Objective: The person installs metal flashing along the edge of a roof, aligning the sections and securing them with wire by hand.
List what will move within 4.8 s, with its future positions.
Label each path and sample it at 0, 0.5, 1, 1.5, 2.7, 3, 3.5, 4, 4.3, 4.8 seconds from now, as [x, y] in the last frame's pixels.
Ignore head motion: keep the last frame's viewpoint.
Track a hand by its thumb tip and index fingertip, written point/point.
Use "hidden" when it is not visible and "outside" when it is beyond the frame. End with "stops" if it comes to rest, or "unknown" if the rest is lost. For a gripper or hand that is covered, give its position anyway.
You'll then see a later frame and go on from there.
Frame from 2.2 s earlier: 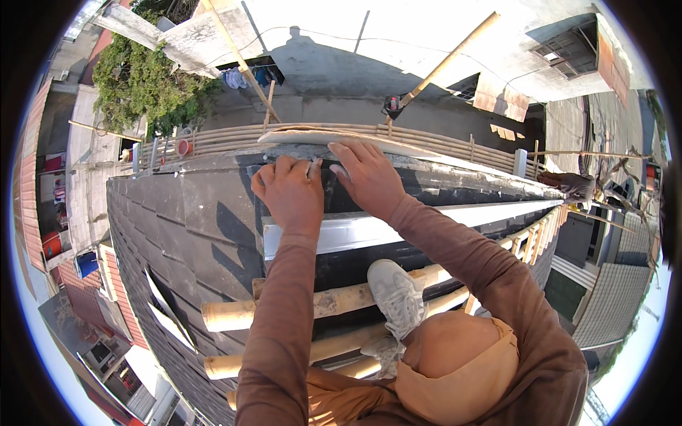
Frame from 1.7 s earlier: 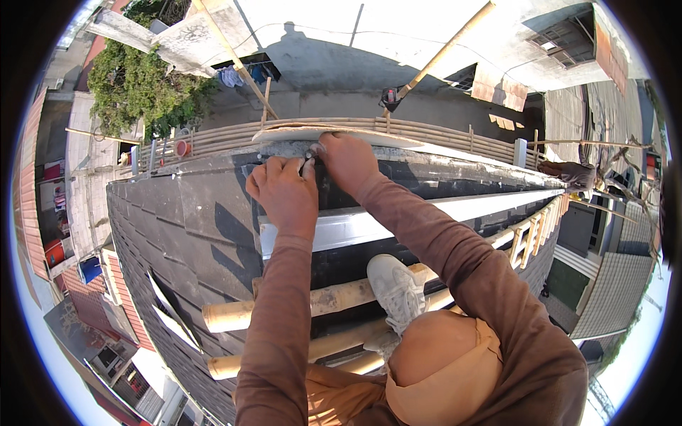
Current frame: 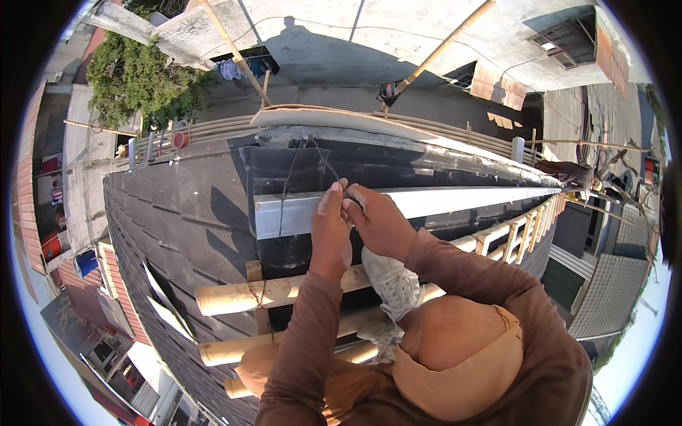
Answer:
thin dark tie wire: [319, 154] [319, 165] [315, 165] [312, 167] [293, 157] stops
left hand: [334, 185]/[349, 186] [328, 202]/[346, 208] [316, 207]/[332, 216] [312, 209]/[326, 219] [243, 136]/[235, 138] [240, 140]/[233, 145] [247, 135]/[233, 140] [263, 146]/[258, 153] [256, 152]/[258, 144] [240, 143]/[237, 140]
right hand: [343, 203]/[347, 200] [347, 237]/[349, 263] [331, 252]/[335, 269] [344, 196]/[348, 192] [304, 147]/[304, 139] stops

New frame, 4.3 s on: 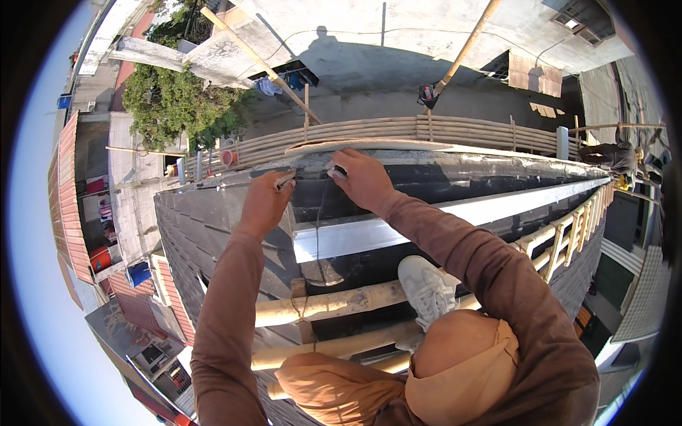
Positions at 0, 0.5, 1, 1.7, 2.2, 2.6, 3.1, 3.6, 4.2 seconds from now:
left hand: [292, 182]/[293, 174] [276, 173]/[274, 171] [269, 174]/[256, 161] [287, 166]/[281, 160] [281, 166]/[278, 165] [277, 164]/[272, 165] [286, 236]/[273, 219] [259, 271]/[248, 263] [263, 262]/[255, 256]
right hand: [332, 176]/[334, 166] [334, 177]/[336, 167] [333, 174]/[334, 166] [325, 178]/[327, 167] [324, 180]/[326, 166] [324, 179]/[326, 166] [358, 232]/[360, 192] [372, 253]/[363, 210] [373, 252]/[364, 211]

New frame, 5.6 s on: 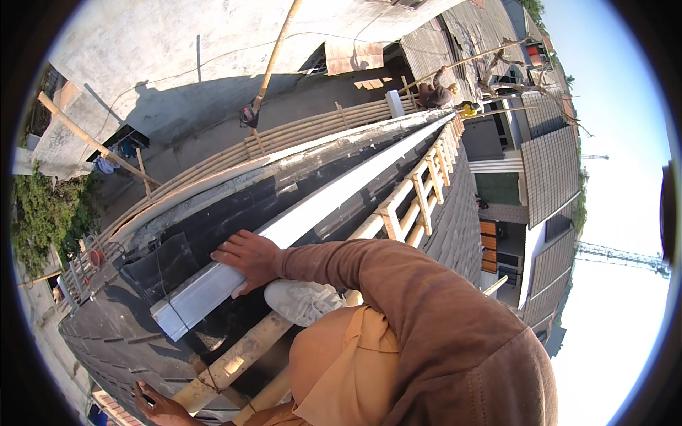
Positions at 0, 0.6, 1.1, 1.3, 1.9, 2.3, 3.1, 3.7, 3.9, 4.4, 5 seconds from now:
left hand: [142, 381]/[136, 383] [153, 371]/[150, 372] stops
right hand: [239, 295]/[214, 254] [275, 350]/[256, 338] [276, 343]/[259, 332] stops

